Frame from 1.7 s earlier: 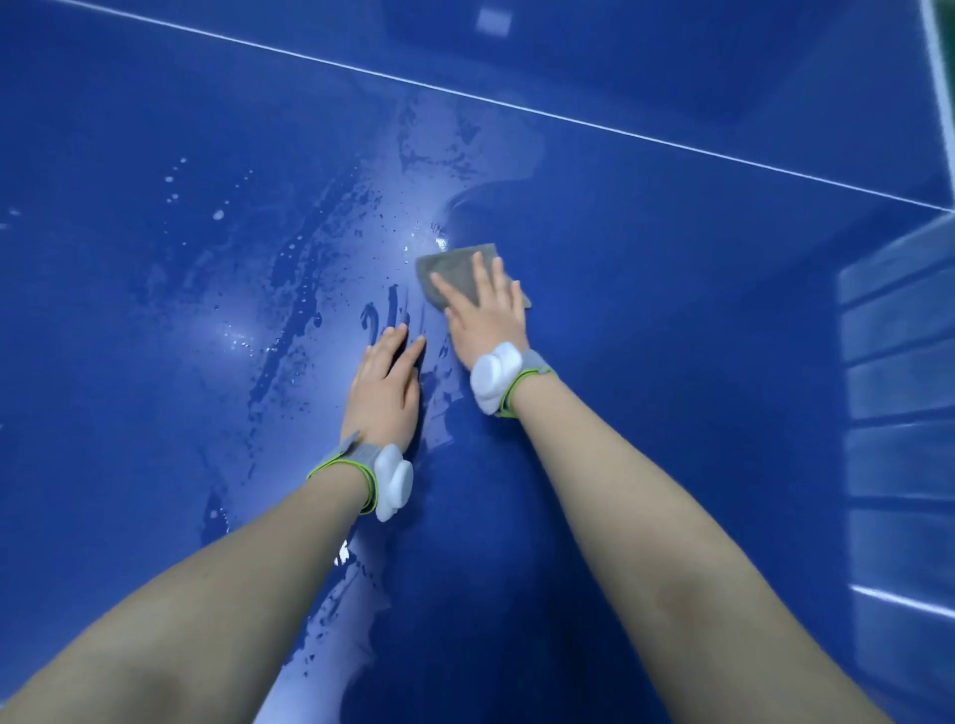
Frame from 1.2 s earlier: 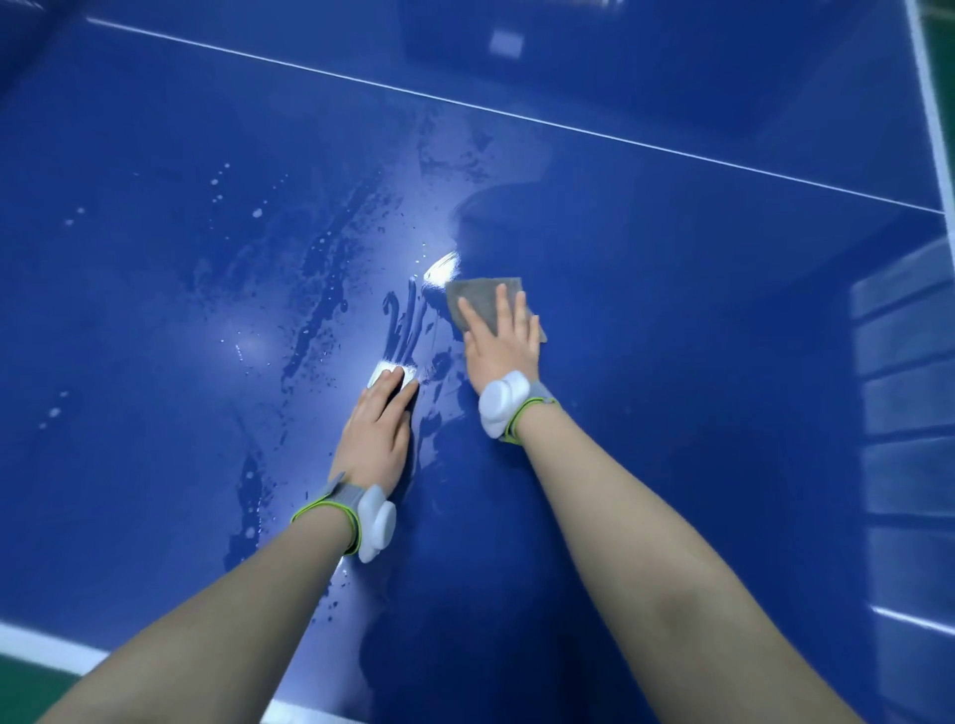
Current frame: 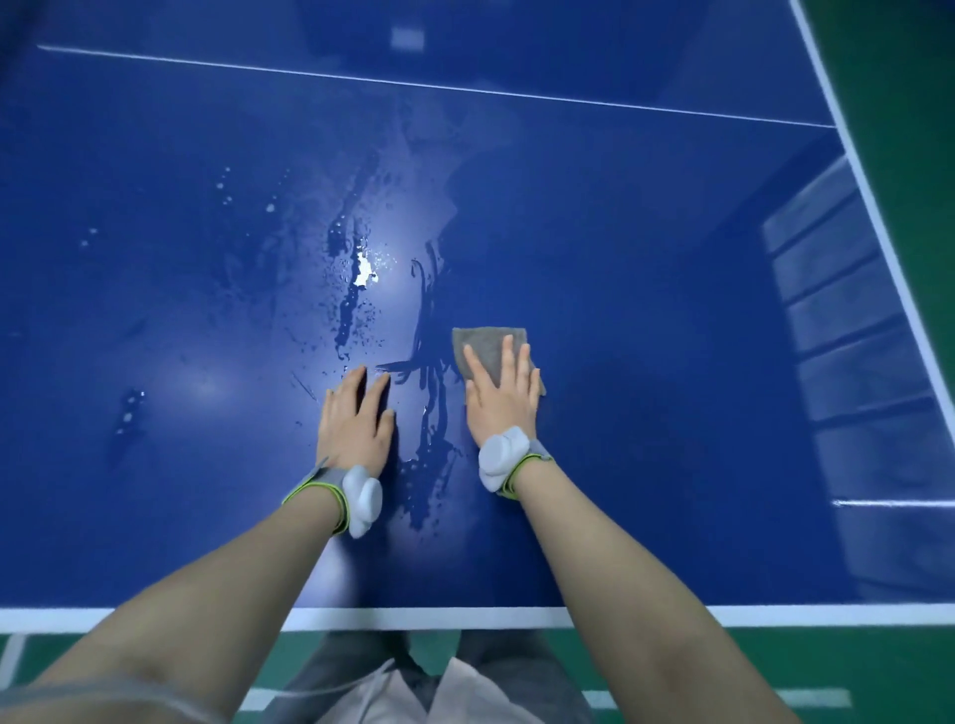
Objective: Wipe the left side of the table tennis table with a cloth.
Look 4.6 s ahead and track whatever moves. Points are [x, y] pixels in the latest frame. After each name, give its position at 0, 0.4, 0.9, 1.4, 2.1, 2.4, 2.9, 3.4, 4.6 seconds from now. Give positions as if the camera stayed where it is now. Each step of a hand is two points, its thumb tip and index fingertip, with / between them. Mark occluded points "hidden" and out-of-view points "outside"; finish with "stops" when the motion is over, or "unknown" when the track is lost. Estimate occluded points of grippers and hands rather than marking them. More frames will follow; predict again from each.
gray cloth: [495, 358] [517, 384] [494, 439] [437, 490] [439, 545] [423, 555] [455, 576] [440, 570] [354, 503]
left hand: [386, 401]/[377, 369] [320, 438]/[292, 405] [313, 462]/[299, 416] [309, 482]/[300, 434] [300, 507]/[299, 459] [298, 534]/[294, 484] [286, 594]/[285, 542] [263, 618]/[275, 579] [196, 487]/[198, 441]
right hand: [473, 378]/[471, 341] [497, 403]/[499, 366] [480, 458]/[477, 418] [424, 514]/[417, 472] [415, 584]/[414, 533] [390, 605]/[392, 564] [431, 601]/[429, 548] [421, 596]/[419, 544] [330, 521]/[341, 478]

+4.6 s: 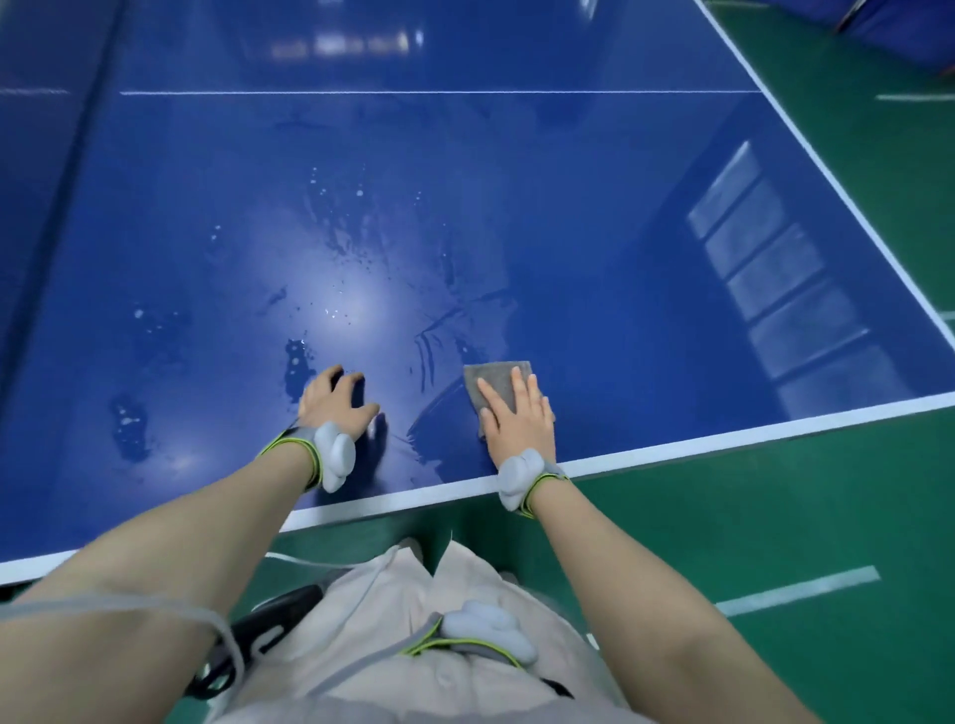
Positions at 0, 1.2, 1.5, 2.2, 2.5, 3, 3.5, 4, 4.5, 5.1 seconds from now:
gray cloth: [501, 391] [501, 348] [441, 340] [468, 306] [486, 283] [480, 257] [469, 232] [461, 207] [452, 191] [439, 175]
left hand: [370, 402]/[357, 372] [377, 378]/[370, 355] [379, 360]/[367, 344] [387, 313]/[367, 297] [385, 301]/[365, 287] [392, 267]/[371, 252] [404, 227]/[379, 206] [405, 217]/[382, 193] [396, 209]/[383, 203] [398, 197]/[387, 195]
right hand: [488, 407]/[484, 377] [486, 362]/[487, 331] [432, 362]/[417, 335] [469, 325]/[454, 301] [461, 297]/[472, 270] [459, 269]/[466, 245] [457, 249]/[454, 225] [449, 223]/[445, 200] [440, 205]/[437, 182] [431, 190]/[424, 168]

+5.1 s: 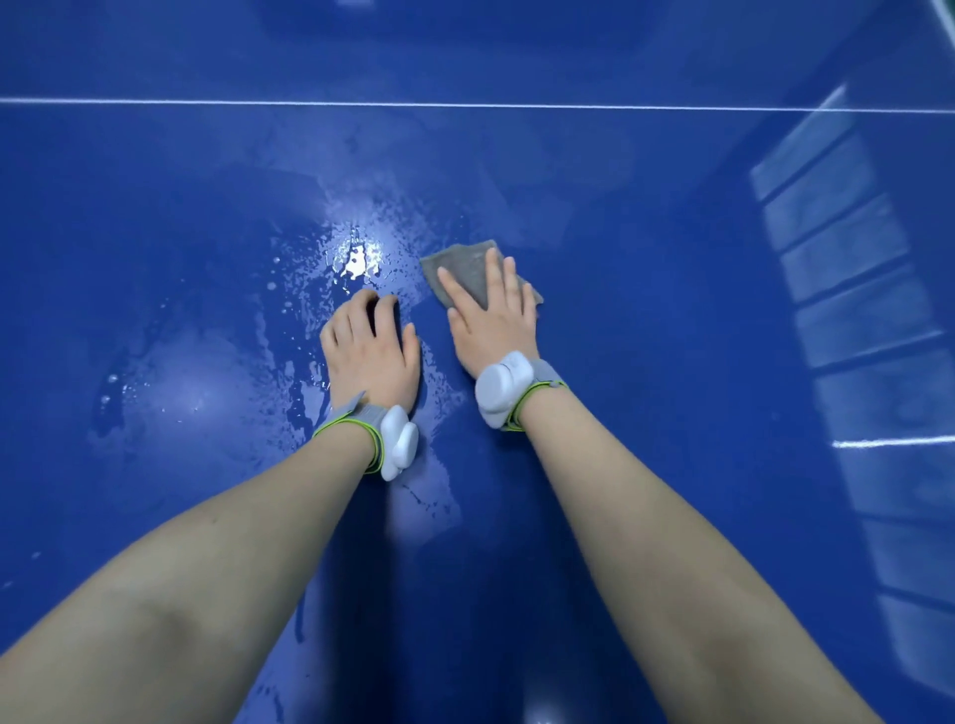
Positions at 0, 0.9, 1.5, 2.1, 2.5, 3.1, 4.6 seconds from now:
gray cloth: [472, 278] [567, 211] [494, 185] [486, 236] [370, 336] [409, 403] [402, 569]
left hand: [404, 325]/[387, 307] [404, 294]/[386, 281] [398, 291]/[387, 279] [333, 371]/[354, 331] [315, 438]/[333, 387] [285, 497]/[296, 439] [229, 651]/[247, 577]
right hand: [457, 305]/[448, 262] [546, 230]/[568, 186] [488, 206]/[488, 180] [491, 274]/[476, 231] [393, 372]/[352, 332] [401, 452]/[405, 389] [365, 617]/[377, 548]

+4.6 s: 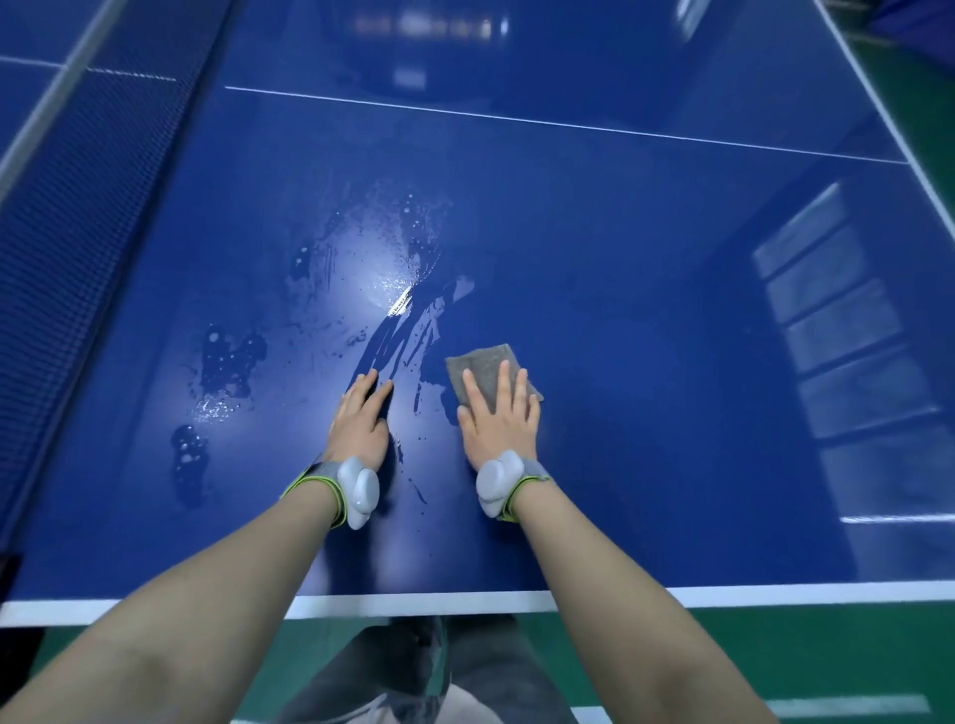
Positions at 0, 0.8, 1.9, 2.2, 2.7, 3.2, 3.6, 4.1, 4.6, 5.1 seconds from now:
gray cloth: [488, 379] [434, 460] [465, 540] [541, 557] [464, 582] [390, 590] [451, 570] [374, 551] [316, 551] [299, 534]
left hand: [370, 414]/[383, 375] [356, 461]/[371, 416] [362, 561]/[372, 503] [364, 600]/[373, 542] [348, 631]/[361, 574] [298, 604]/[280, 554] [186, 591]/[162, 572] [150, 568]/[136, 526] [188, 561]/[190, 510] [177, 552]/[187, 507]
right hand: [461, 405]/[470, 368] [427, 500]/[417, 464] [452, 602]/[440, 572] [526, 588]/[517, 540] [467, 614]/[446, 567] [380, 634]/[365, 584] [432, 597]/[433, 546] [366, 576]/[362, 533] [316, 585]/[308, 534] [293, 565]/[290, 516]

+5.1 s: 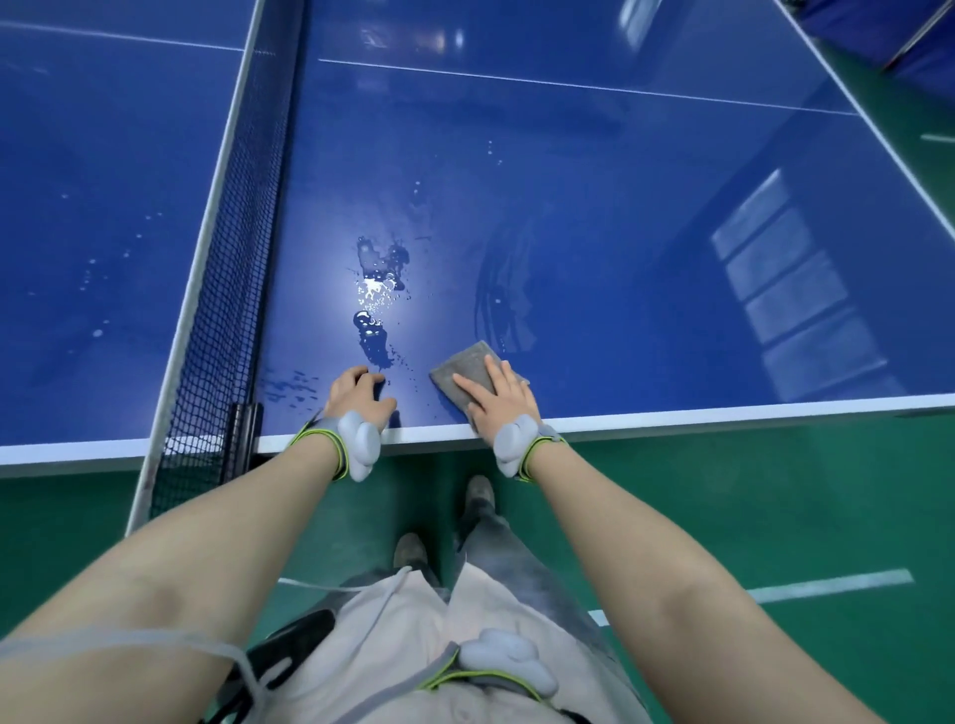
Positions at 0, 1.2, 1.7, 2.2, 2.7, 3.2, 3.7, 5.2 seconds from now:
gray cloth: [472, 379] [497, 308] [480, 294] [493, 267] [499, 239] [521, 215] [509, 207] [518, 144]
left hand: [387, 394]/[378, 369] [403, 319]/[384, 298] [419, 291]/[404, 271] [430, 274]/[413, 256] [441, 258]/[419, 243] [431, 252]/[416, 229] [447, 244]/[417, 226] [444, 174]/[433, 156]
right hand: [473, 400]/[459, 369] [498, 330]/[486, 303] [491, 314]/[470, 290] [495, 291]/[477, 264] [497, 262]/[483, 235] [515, 236]/[505, 210] [511, 230]/[492, 205] [511, 157]/[512, 138]

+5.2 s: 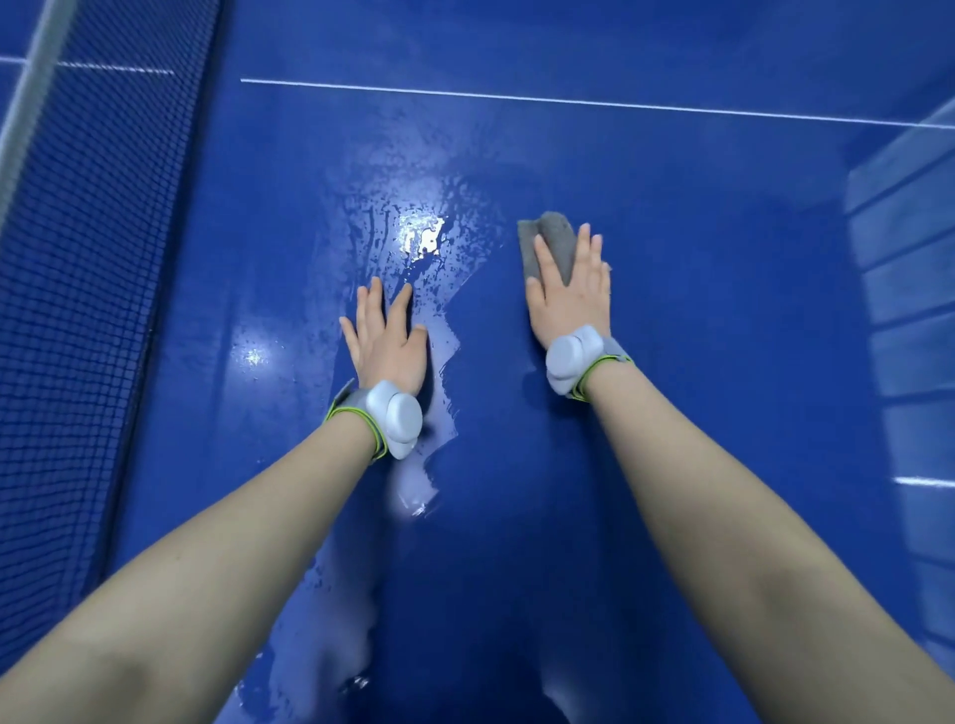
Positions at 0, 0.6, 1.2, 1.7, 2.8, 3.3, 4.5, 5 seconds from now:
gray cloth: [551, 252] [557, 204] [537, 144] [496, 125] [487, 238] [456, 319] [425, 465] [390, 521]
left hand: [413, 323]/[402, 280] [422, 291]/[415, 248] [422, 259]/[424, 215] [402, 262]/[416, 221] [335, 382]/[347, 331] [319, 454]/[331, 395] [294, 583]/[306, 516] [270, 630]/[288, 559]
right hand: [536, 278]/[543, 236] [535, 226]/[546, 185] [516, 168]/[520, 130] [483, 151]/[481, 117] [471, 266]/[467, 227] [450, 348]/[436, 307] [433, 498]/[403, 457] [406, 554]/[370, 520]

